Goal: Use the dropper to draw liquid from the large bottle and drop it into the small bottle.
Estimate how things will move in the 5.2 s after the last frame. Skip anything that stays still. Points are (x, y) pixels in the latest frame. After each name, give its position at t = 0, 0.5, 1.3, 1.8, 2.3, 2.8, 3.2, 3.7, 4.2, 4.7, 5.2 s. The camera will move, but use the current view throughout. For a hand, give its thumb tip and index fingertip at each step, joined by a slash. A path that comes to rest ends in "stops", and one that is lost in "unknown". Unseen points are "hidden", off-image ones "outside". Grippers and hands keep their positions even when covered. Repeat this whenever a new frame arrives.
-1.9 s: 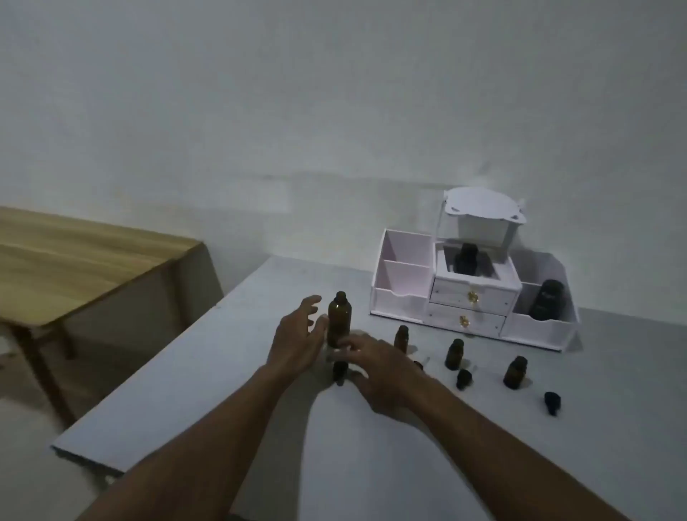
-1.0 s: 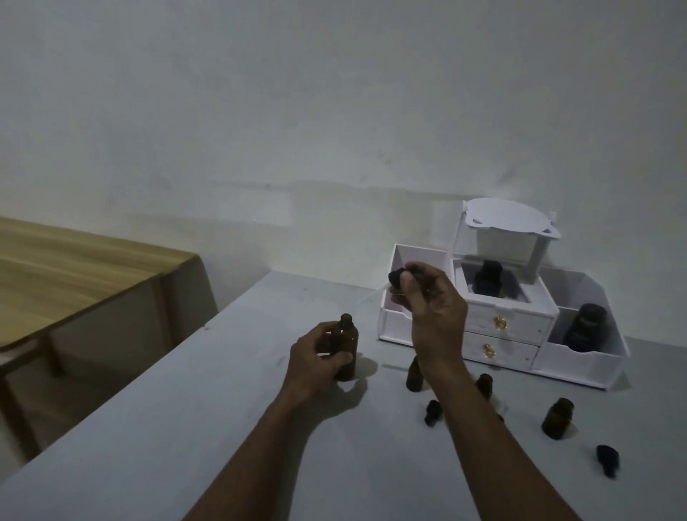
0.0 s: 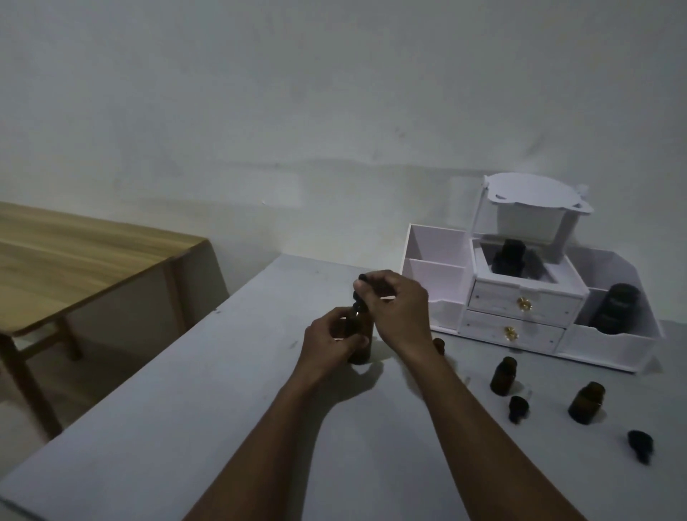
large glass dropper with black cap: (362, 294) (362, 299) (364, 289) (445, 245) (474, 287) (468, 295) (463, 295) (461, 296) (460, 297) (475, 280) (435, 248)
left hand: (370, 336)/(367, 315) (379, 340)/(371, 321) (375, 340)/(369, 319) (353, 326)/(336, 289) (450, 359)/(426, 327) (456, 361)/(446, 345) (447, 359)/(441, 343) (448, 359)/(441, 343) (446, 358)/(439, 342) (448, 360)/(429, 332) (350, 354)/(345, 340)
right hand: (359, 279)/(362, 274) (362, 286)/(362, 282) (366, 275)/(368, 273) (456, 231)/(456, 217) (481, 270)/(479, 266) (473, 276)/(471, 274) (467, 274)/(465, 271) (466, 277)/(462, 277) (462, 278)/(460, 280) (480, 261)/(481, 256) (445, 230)/(447, 221)

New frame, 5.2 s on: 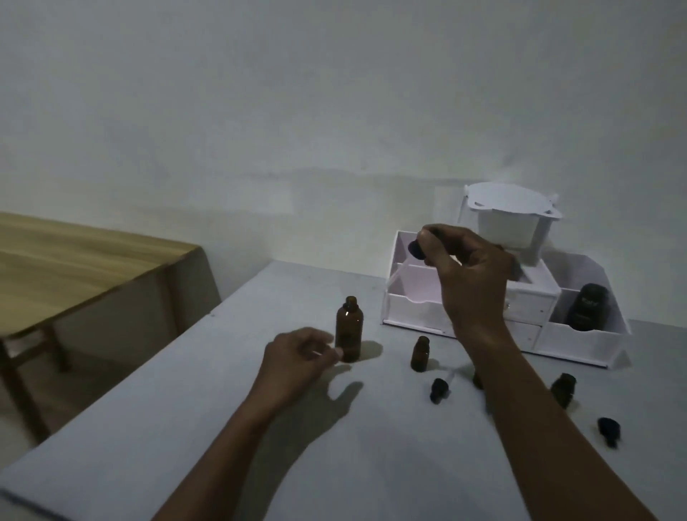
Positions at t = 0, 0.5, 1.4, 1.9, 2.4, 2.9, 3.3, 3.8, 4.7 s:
large glass dropper with black cap: (416, 249) (379, 257) (351, 298) (350, 303) (351, 298) (391, 241) (453, 267) (456, 287) (444, 302)
left hand: (340, 351)/(335, 338) (363, 344)/(344, 312) (365, 343)/(351, 321) (368, 342)/(352, 320) (365, 342)/(352, 320) (351, 339)/(324, 316) (409, 381)/(397, 358) (448, 361)/(428, 338) (427, 360)/(422, 339)
right hand: (425, 233)/(427, 225) (384, 242)/(387, 236) (350, 283)/(350, 278) (350, 288)/(350, 284) (351, 284)/(352, 281) (395, 225)/(395, 224) (459, 251)/(456, 249) (459, 270)/(458, 267) (445, 284)/(443, 285)

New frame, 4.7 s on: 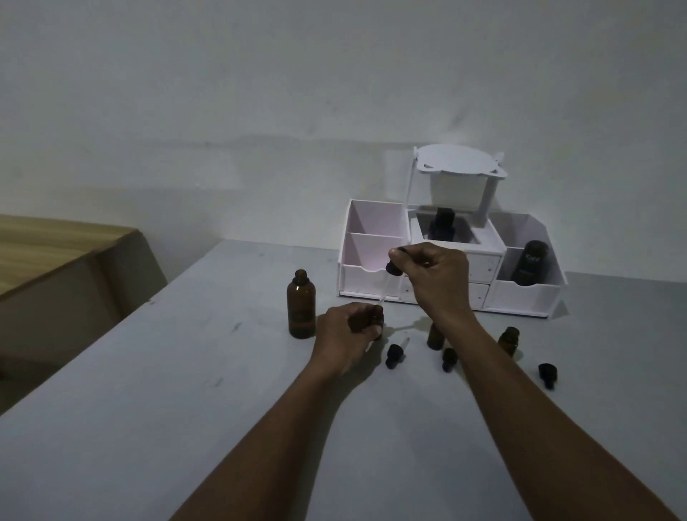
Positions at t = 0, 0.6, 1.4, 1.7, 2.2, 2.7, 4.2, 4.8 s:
large glass dropper with black cap: (394, 267) (398, 246) (332, 226) (315, 231) (300, 273) (301, 275) (404, 235) (400, 254)
left hand: (381, 327)/(376, 307) (383, 323)/(371, 297) (308, 316)/(296, 289) (307, 314)/(295, 290) (310, 314)/(296, 290) (311, 315)/(297, 290) (378, 327)/(361, 300) (396, 326)/(382, 311)
right hand: (394, 249)/(393, 250) (400, 227)/(401, 223) (336, 209)/(338, 201) (317, 216)/(317, 209) (297, 257)/(297, 251) (297, 260)/(297, 256) (407, 219)/(406, 213) (400, 236)/(399, 235)

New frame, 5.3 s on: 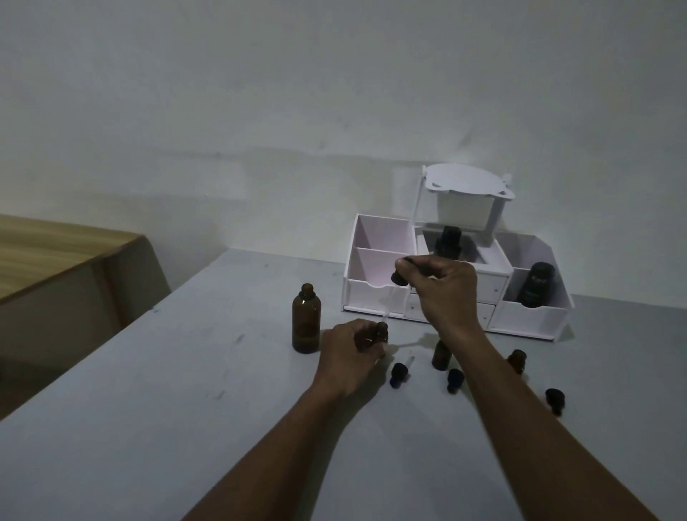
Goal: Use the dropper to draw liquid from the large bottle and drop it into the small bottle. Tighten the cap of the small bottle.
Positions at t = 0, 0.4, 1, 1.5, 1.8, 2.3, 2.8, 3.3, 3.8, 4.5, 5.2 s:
large glass dropper with black cap: (399, 278) (399, 281) (409, 256) (355, 240) (339, 247) (311, 265) (308, 290) stops
small dropper with black cap: (399, 373) (399, 373) (399, 373) (399, 373) (399, 373) (399, 373) (399, 373) (399, 373) (409, 309) (383, 322) (382, 327)
left hand: (388, 343)/(382, 327) (387, 343)/(381, 328) (369, 342)/(359, 323) (317, 317)/(300, 295) (317, 325)/(301, 301) (318, 322)/(300, 300) (318, 323)/(302, 302) (320, 362)/(311, 349) (378, 351)/(365, 321) (388, 353)/(388, 337) (385, 353)/(387, 337)
right hand: (400, 259)/(398, 257) (400, 263)/(397, 265) (413, 240)/(415, 233) (361, 229)/(364, 219) (342, 234)/(346, 225) (313, 254)/(315, 241) (305, 277)/(310, 262) (399, 358)/(381, 341) (401, 318)/(396, 298) (380, 319)/(381, 306) (378, 331)/(381, 311)

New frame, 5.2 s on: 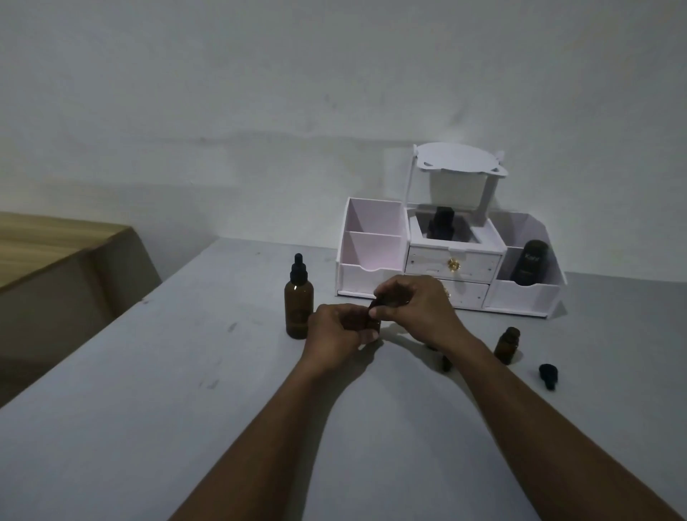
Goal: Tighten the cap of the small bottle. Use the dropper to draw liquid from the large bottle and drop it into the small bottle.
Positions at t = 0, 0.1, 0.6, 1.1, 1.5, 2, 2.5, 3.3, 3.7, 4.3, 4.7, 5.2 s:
large glass dropper with black cap: (298, 274) (298, 274) (298, 274) (298, 274) (298, 274) (298, 274) (298, 274) (298, 274) (298, 274) (299, 275) (299, 274) (298, 259)
left hand: (379, 335)/(381, 318) (379, 335)/(381, 318) (378, 336)/(380, 318) (378, 336)/(379, 318) (379, 335)/(380, 317) (380, 336)/(381, 316) (380, 337)/(382, 317) (383, 340)/(381, 318) (304, 337)/(299, 325) (310, 322)/(294, 291) stops
right hand: (372, 312)/(374, 293) (369, 313)/(373, 291) (370, 312)/(371, 282) (371, 311)/(370, 290) (368, 310)/(369, 288) (373, 306)/(368, 289) (370, 308)/(371, 294) (373, 308)/(369, 289) (348, 273)/(347, 257) (291, 262)/(295, 253) (294, 258)/(296, 255) (293, 243)/(295, 240)

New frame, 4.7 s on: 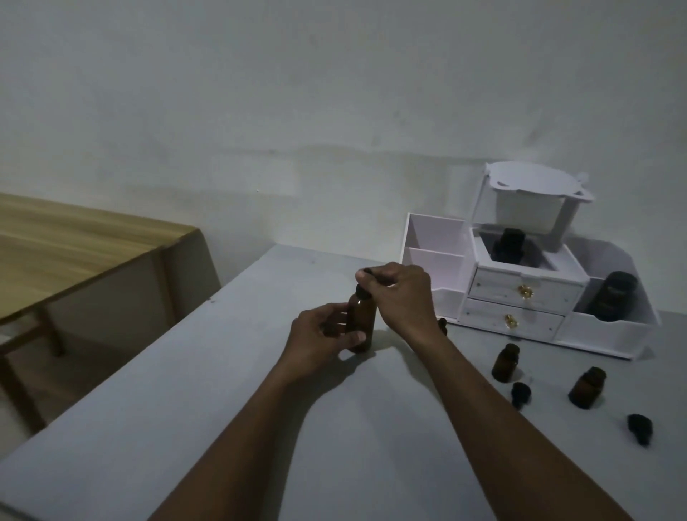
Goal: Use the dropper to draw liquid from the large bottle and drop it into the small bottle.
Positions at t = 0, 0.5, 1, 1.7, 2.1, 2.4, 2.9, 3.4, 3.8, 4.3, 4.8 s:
large glass dropper with black cap: (364, 289) (366, 274) (460, 228) (551, 284) (540, 291) (538, 294) (536, 296) (545, 268) (445, 245) (401, 244) (364, 284)
left hand: (368, 340)/(357, 310) (370, 342)/(357, 310) (381, 363)/(375, 349) (532, 382)/(500, 343) (532, 363)/(517, 342) (527, 364)/(519, 349) (519, 365)/(508, 346) (507, 396)/(489, 362) (356, 345)/(343, 323) (378, 333)/(357, 304) (375, 334)/(358, 310)
right hand: (361, 273)/(362, 270) (363, 258)/(364, 255) (462, 206)/(460, 199) (550, 264)/(547, 259) (537, 272)/(534, 268) (538, 274)/(536, 270) (534, 277)/(533, 273) (548, 246)/(554, 235) (446, 227)/(450, 220) (403, 226)/(404, 221) (359, 269)/(359, 266)

